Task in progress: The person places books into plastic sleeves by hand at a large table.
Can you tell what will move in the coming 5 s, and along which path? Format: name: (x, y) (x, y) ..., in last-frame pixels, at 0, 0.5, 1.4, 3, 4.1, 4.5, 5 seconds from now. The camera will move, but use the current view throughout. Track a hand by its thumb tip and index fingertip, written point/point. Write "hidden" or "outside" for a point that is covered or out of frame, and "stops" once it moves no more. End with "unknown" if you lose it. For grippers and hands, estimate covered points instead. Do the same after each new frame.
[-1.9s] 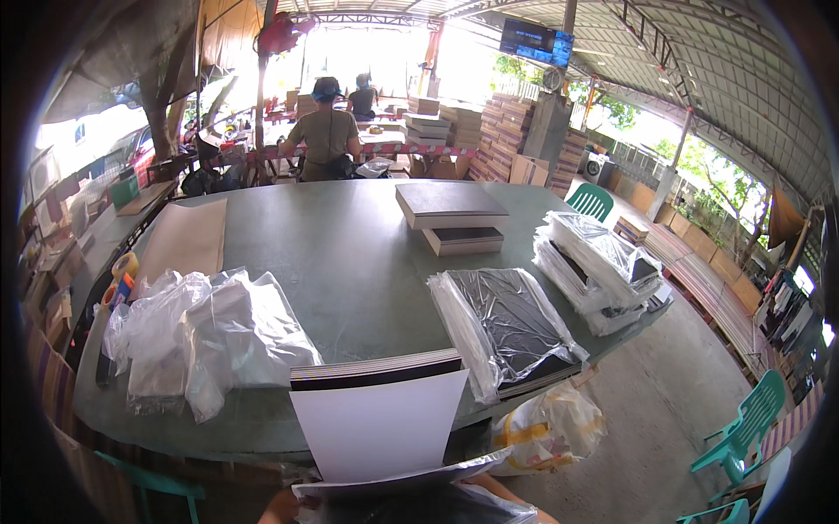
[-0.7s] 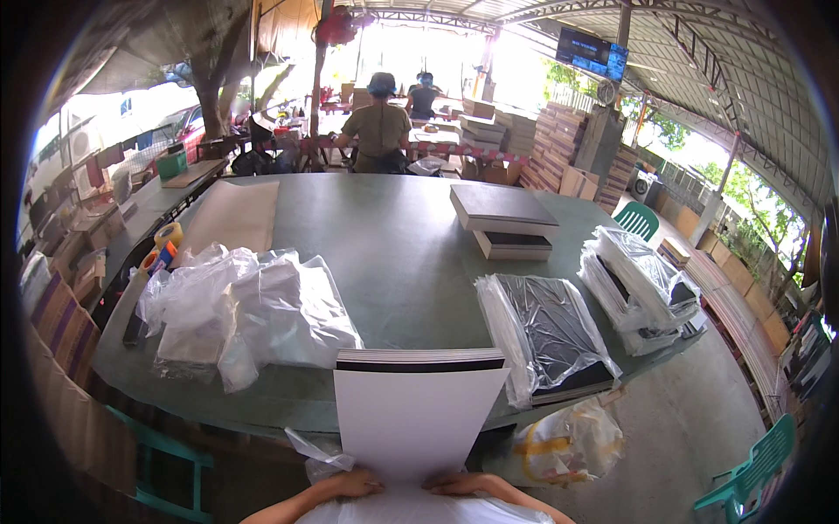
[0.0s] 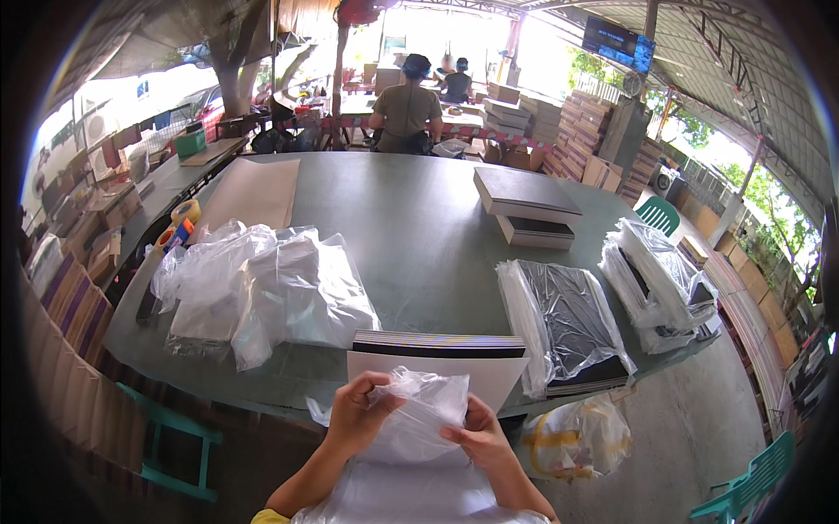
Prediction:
clear plastic sleeve: (417, 417) (413, 420) (421, 433) (403, 410) (426, 460) (450, 454) (490, 448)
left hand: (400, 399)/(391, 382) (398, 412)/(386, 400) (402, 421)/(401, 414) (323, 373)/(319, 380) (403, 451)/(408, 456) (384, 481)/(385, 472) (412, 510)/(417, 500)
right hand: (443, 430)/(446, 417) (474, 427)/(475, 393) (429, 441)/(433, 421) (494, 400)/(483, 410) (497, 443)/(472, 458) (476, 459)/(481, 448) (513, 439)/(508, 428)

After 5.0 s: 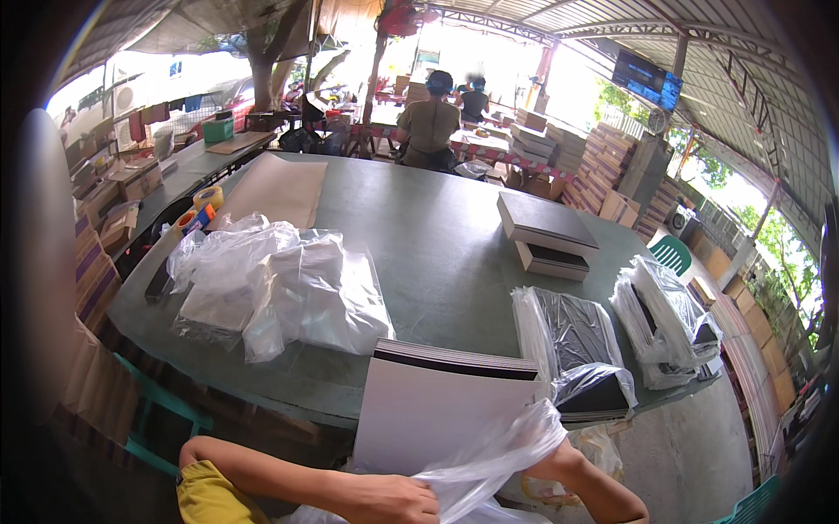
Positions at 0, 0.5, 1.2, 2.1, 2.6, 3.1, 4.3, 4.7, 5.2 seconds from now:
clear plastic sleeve: (492, 465) (459, 450) (435, 391) (436, 498) (409, 505) (420, 513) stops
thin black-and-white book: (439, 417) (439, 417) (426, 429) (434, 502) (420, 510) (424, 517) (412, 504) stops
clear plastic sleeve: hidden hidden hidden hidden hidden hidden (325, 302) (322, 297) (310, 292)
left hand: (410, 518)/(416, 509) (373, 493)/(373, 485) (344, 387)/(363, 369) (340, 459)/(344, 456) (392, 501)/(400, 505) outside (363, 325)/(354, 327) (341, 282)/(340, 280) (316, 267)/(315, 255)
right hand: (513, 459)/(509, 448) (565, 409)/(570, 400) (548, 412)/(551, 402) (476, 474)/(480, 472) (439, 509)/(424, 507) (432, 500)/(423, 495) stops

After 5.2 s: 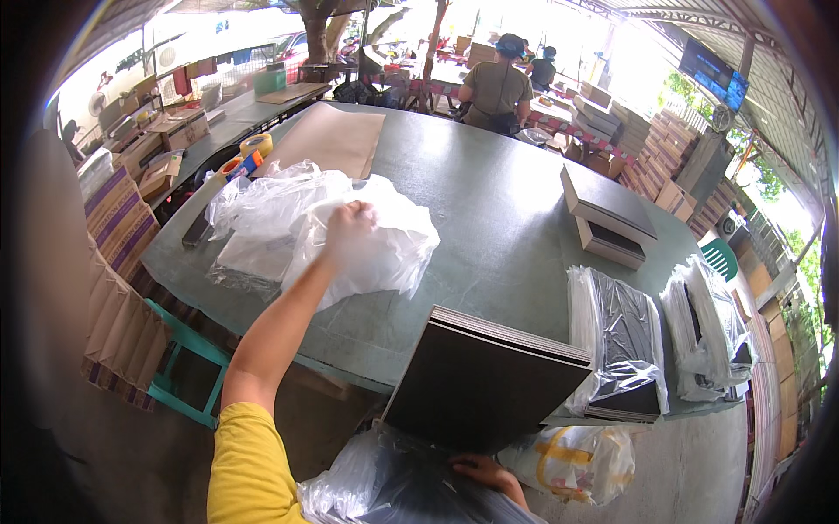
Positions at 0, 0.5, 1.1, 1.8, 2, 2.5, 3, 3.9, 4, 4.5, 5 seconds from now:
clear plastic sleeve: (367, 246) (361, 291) (458, 379) (450, 386) (467, 385) (437, 378) (437, 379) (451, 390) (451, 384) (486, 430) (526, 445)
left hand: (377, 220)/(376, 207) (382, 378)/(380, 368) (436, 346)/(426, 359) (432, 336)/(417, 333) (463, 409)/(446, 401) (476, 416)/(466, 411) (478, 417)/(469, 409) (443, 396)/(439, 397) (386, 347)/(382, 349) (484, 446)/(497, 428) (486, 453)/(484, 452)
right hand: (454, 469)/(450, 463) (459, 470)/(454, 462) (554, 403)/(527, 394) (502, 424)/(495, 427) (513, 418)/(501, 421) (500, 409)/(492, 411) (492, 408)/(491, 411) (524, 401)/(515, 409) (545, 400)/(537, 408) (506, 445)/(521, 404) (585, 408)/(552, 417)

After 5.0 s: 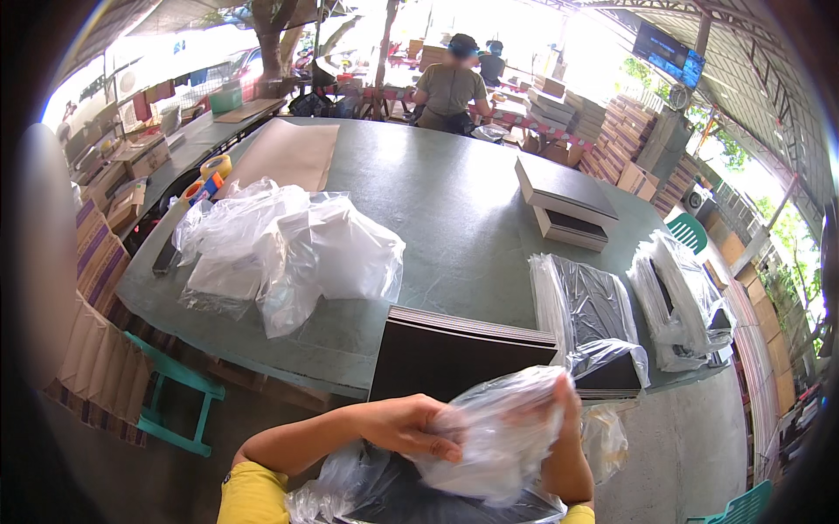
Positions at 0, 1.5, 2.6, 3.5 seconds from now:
clear plastic sleeve: (498, 432) (464, 385) (443, 454) (407, 488)
thin black-and-white book: (446, 369) (449, 407) (440, 455) (420, 487)
left hand: (458, 444)/(458, 443) (368, 363)/(398, 323) (350, 440)/(358, 442) (417, 472)/(428, 469)
right hand: (554, 390)/(521, 402) (565, 390)/(557, 364) (470, 452)/(468, 455) outside

